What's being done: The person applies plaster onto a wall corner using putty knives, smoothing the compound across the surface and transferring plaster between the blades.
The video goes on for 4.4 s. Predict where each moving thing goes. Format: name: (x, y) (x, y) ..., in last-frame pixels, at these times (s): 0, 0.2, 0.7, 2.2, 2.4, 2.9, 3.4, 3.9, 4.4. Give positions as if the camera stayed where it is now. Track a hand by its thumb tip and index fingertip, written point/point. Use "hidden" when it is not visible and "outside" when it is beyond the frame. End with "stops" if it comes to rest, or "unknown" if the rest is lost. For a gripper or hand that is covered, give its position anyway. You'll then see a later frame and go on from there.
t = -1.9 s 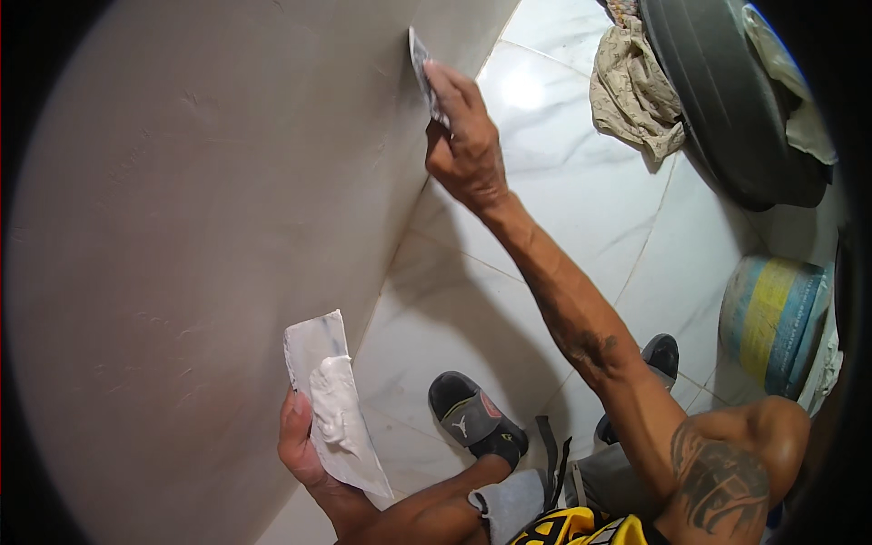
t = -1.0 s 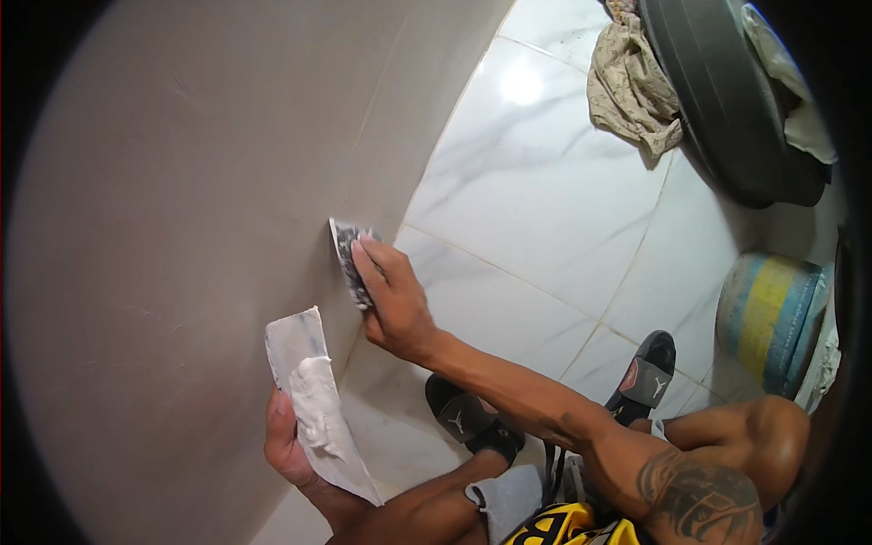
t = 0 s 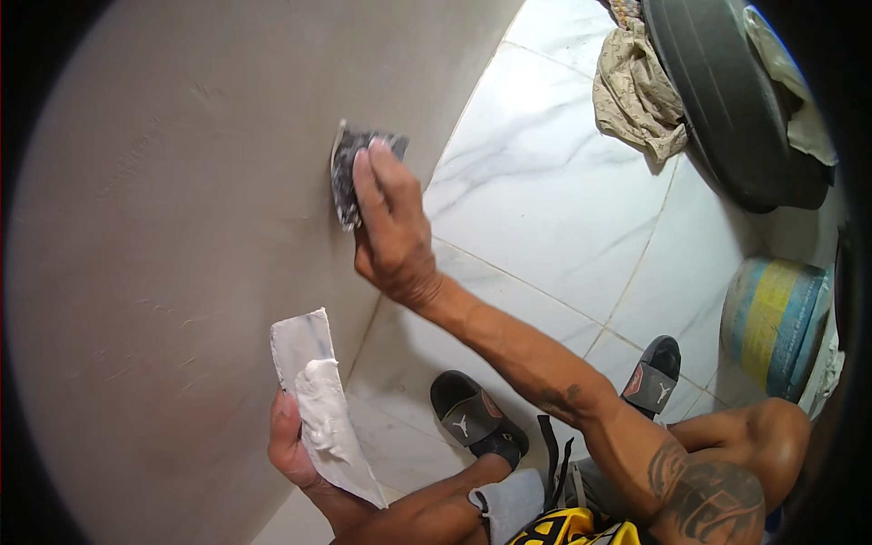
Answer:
dark metal putty blade: (365, 174) (345, 240) (455, 170) (436, 219) (414, 218) (344, 247) (462, 161) (434, 380) (499, 251)
white plaster-coated putty blade: (319, 405) (316, 403) (327, 399) (312, 417) (309, 420) (298, 432) (317, 397) (352, 292) (363, 305)
left hand: (267, 398)/(288, 371) (265, 395)/(289, 369) (280, 399)/(308, 362) (271, 422)/(292, 378) (275, 430)/(290, 383) (252, 428)/(285, 397) (261, 395)/(291, 362) (334, 308)/(384, 275) (314, 302)/(346, 269)
right hand: (374, 209)/(364, 155) (359, 270)/(349, 224) (454, 176)/(453, 183) (439, 211)/(437, 225) (419, 215)/(418, 225) (353, 288)/(353, 227) (484, 152)/(466, 144) (467, 378)/(426, 364) (523, 256)/(489, 250)

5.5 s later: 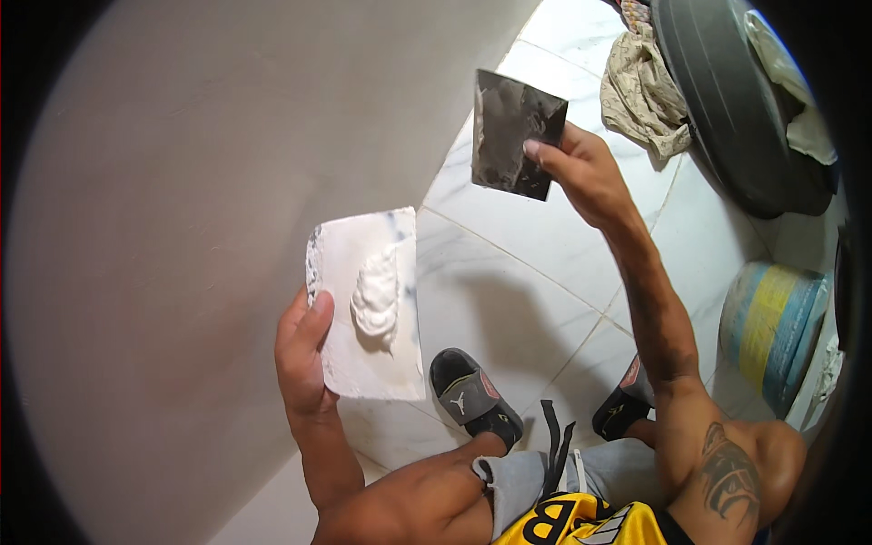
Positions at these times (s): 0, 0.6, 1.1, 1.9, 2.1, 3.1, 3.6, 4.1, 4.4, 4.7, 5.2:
dark metal putty blade: (516, 135) (468, 117) (418, 86) (491, 120) (465, 132) (487, 103) (469, 151) (495, 74) (472, 75) (429, 146) (381, 236)
white plaster-coated putty blade: (368, 304) (371, 340) (365, 355) (361, 350) (359, 349) (371, 338) (362, 341) (343, 352) (344, 352) (341, 346) (338, 340)
left hand: (318, 292)/(349, 265) (327, 333)/(347, 298) (316, 347)/(338, 313) (312, 344)/(330, 304) (312, 345)/(332, 306) (321, 326)/(344, 290) (315, 332)/(337, 294) (298, 345)/(320, 307) (299, 349)/(320, 310) (297, 344)/(316, 303) (294, 341)/(316, 300)
right hand: (532, 154)/(516, 136) (475, 107)/(471, 111) (419, 57)/(412, 72) (494, 123)/(489, 130) (473, 122)/(471, 131) (498, 103)/(495, 109) (478, 145)/(473, 151) (489, 103)/(494, 91) (473, 107)/(471, 72) (433, 182)/(438, 142) (402, 268)/(395, 233)

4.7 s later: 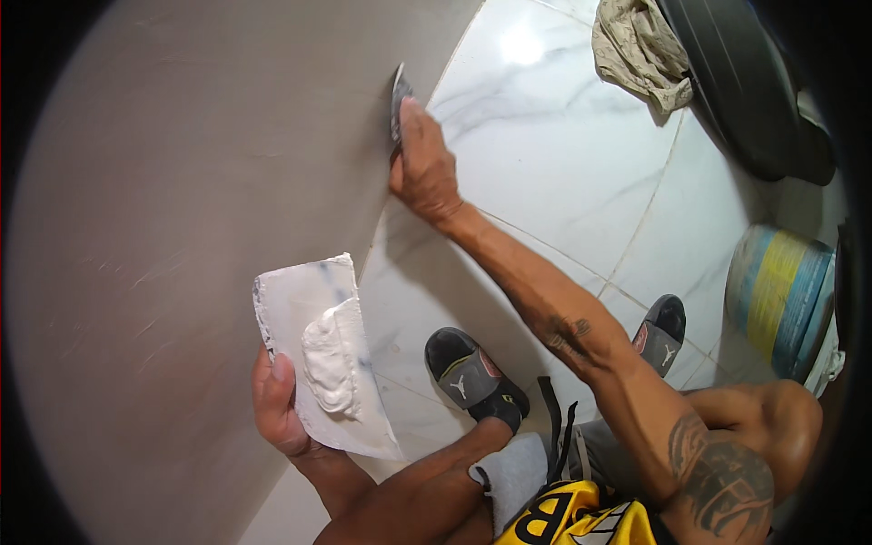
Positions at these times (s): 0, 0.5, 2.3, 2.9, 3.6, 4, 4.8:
dark metal putty blade: (401, 109) (354, 217) (489, 23) (322, 164) (464, 87) (440, 88) (444, 96)
white plaster-coated putty blade: (320, 354) (316, 348) (314, 365) (312, 364) (311, 365) (314, 374) (319, 367)
left hand: (269, 362)/(287, 307) (266, 359)/(287, 304) (252, 360)/(277, 316) (245, 355)/(266, 309) (247, 358)/(270, 310) (248, 363)/(266, 316) (254, 356)/(276, 309)
right hand: (409, 148)/(411, 102) (382, 251)/(369, 212) (484, 46)/(484, 51) (352, 211)/(341, 144) (475, 79)/(473, 85) (444, 90)/(451, 84) (448, 84)/(448, 100)

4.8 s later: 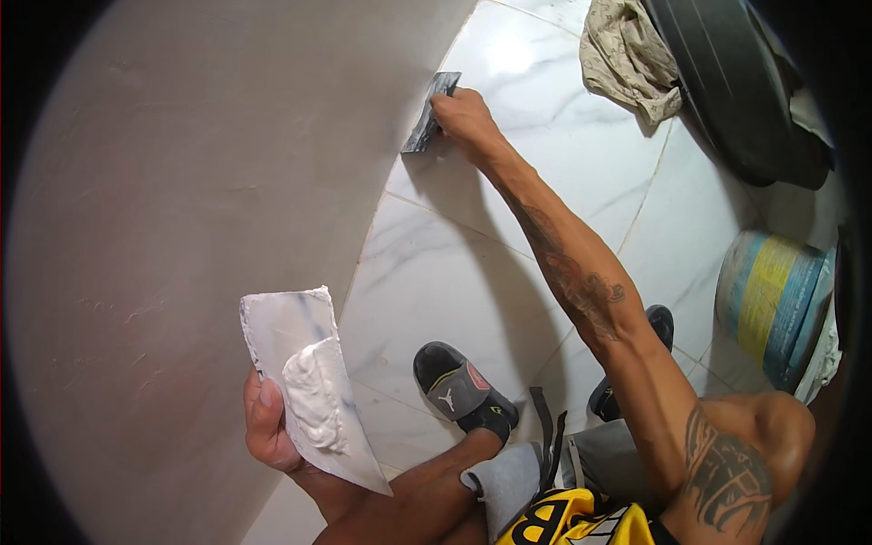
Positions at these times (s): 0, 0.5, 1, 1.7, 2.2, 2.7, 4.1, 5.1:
dark metal putty blade: (429, 113) (371, 164) (431, 99) (393, 186) (405, 164) (342, 216) (412, 158) (297, 200)
white plaster-coated putty blade: (308, 387) (305, 384) (301, 389) (298, 389) (295, 394) (292, 393) (294, 400) (296, 404)
left hand: (245, 378)/(266, 331) (240, 373)/(263, 335) (238, 380)/(258, 342) (236, 378)/(258, 337) (232, 382)/(255, 341) (232, 384)/(254, 349) (230, 392)/(255, 352) (239, 395)/(265, 362)
right hand: (434, 100)/(434, 117) (390, 190)/(387, 158) (439, 84)/(438, 99) (403, 202)/(400, 187) (411, 156)/(407, 165) (356, 246)/(349, 198) (414, 177)/(411, 167) (349, 233)/(329, 163)

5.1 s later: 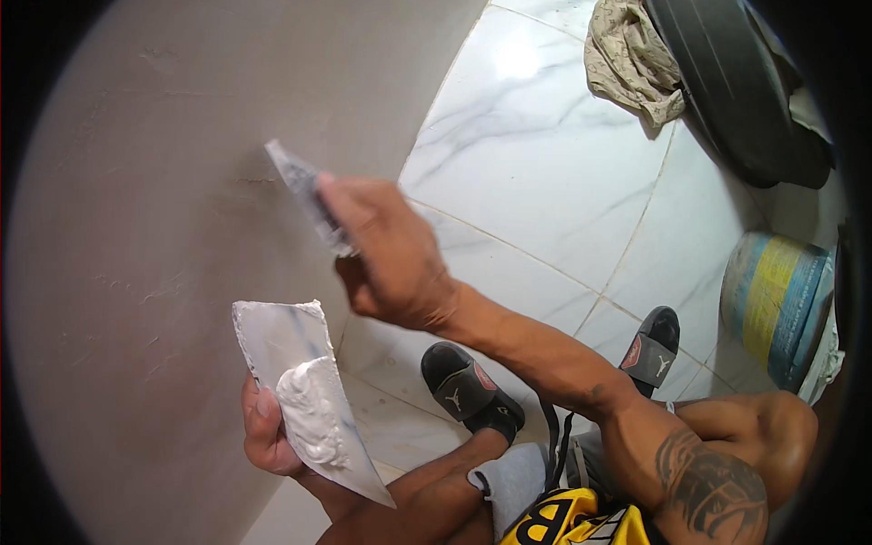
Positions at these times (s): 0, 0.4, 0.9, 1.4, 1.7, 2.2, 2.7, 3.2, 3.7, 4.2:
dark metal putty blade: (311, 198) (460, 90) (368, 96) (409, 175) (427, 182) (358, 191) (429, 166) (335, 222) (419, 208) (343, 234)
white plaster-coated putty blade: (305, 399) (303, 400) (302, 401) (298, 398) (295, 401) (288, 407) (289, 406) (291, 400) stops
left hand: (248, 390)/(274, 358) (243, 392)/(264, 356) (241, 392)/(265, 359) (242, 387)/(271, 371) (239, 394)/(269, 376) (236, 400)/(256, 366) (237, 400)/(246, 355) (238, 394)/(251, 345) (240, 399)/(263, 356) (244, 405)/(258, 346)
right hand: (361, 231)/(343, 162) (465, 79)/(462, 90) (368, 147)/(379, 93) (409, 202)/(409, 190) (435, 170)/(433, 178) (360, 234)/(368, 184) (430, 168)/(433, 176) (352, 260)/(344, 206) (423, 202)/(423, 210) (350, 271)/(350, 227)

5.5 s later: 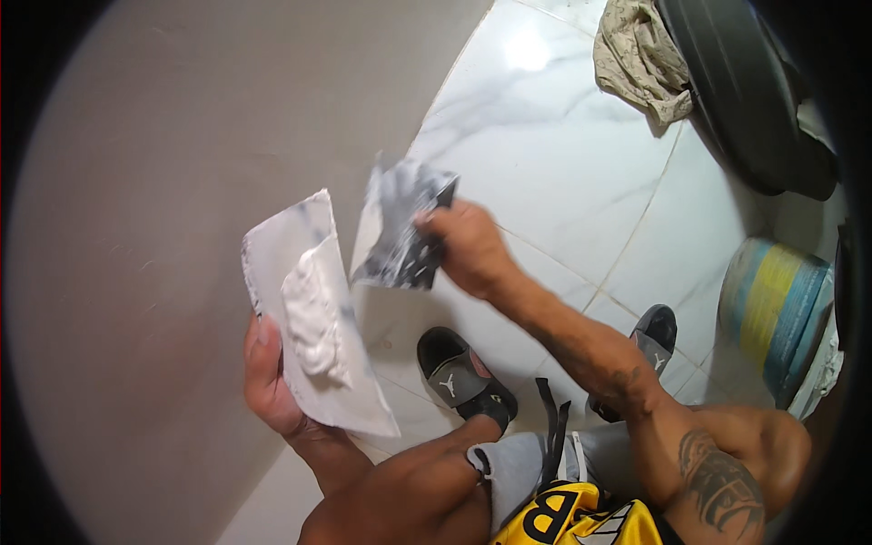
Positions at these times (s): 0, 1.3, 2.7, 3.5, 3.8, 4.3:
dark metal putty blade: (403, 223) (585, 107) (441, 285) (456, 247) (522, 130) (433, 269)
white plaster-coated putty blade: (312, 313) (317, 193) (378, 305) (342, 303) (366, 268) (346, 214)
left hand: (247, 321)/(273, 279) (230, 236)/(266, 175) (364, 366)/(359, 318) (356, 309)/(339, 301) (341, 283)/(338, 249) (318, 244)/(366, 213)
right hand: (420, 217)/(412, 213) (602, 141)/(576, 111) (460, 265)/(442, 275) (497, 227)/(465, 223) (559, 189)/(523, 153) (470, 309)/(437, 290)

